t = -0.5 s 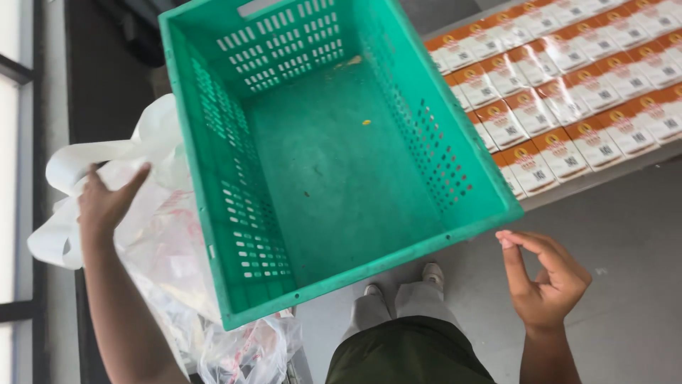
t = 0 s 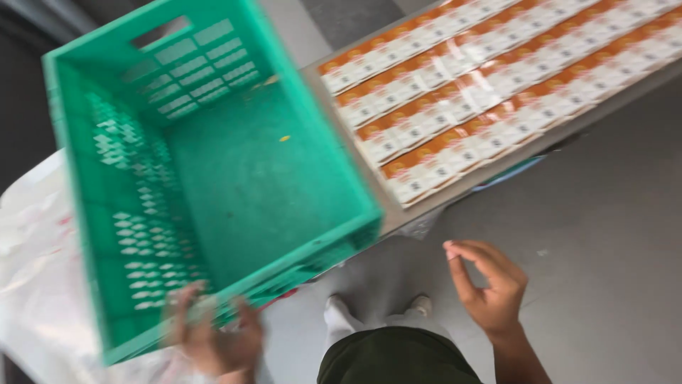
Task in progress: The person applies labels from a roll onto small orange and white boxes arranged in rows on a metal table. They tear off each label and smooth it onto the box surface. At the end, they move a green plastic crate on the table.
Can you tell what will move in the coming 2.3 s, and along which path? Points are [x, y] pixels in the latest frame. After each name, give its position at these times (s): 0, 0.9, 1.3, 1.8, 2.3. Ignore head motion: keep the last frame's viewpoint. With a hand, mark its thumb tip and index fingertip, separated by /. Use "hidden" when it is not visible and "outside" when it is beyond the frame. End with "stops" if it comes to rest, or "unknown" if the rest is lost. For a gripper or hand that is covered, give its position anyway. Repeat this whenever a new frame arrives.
left hand: [232, 295]/[208, 298] outside outside outside outside
right hand: [452, 250]/[452, 245] outside outside outside outside

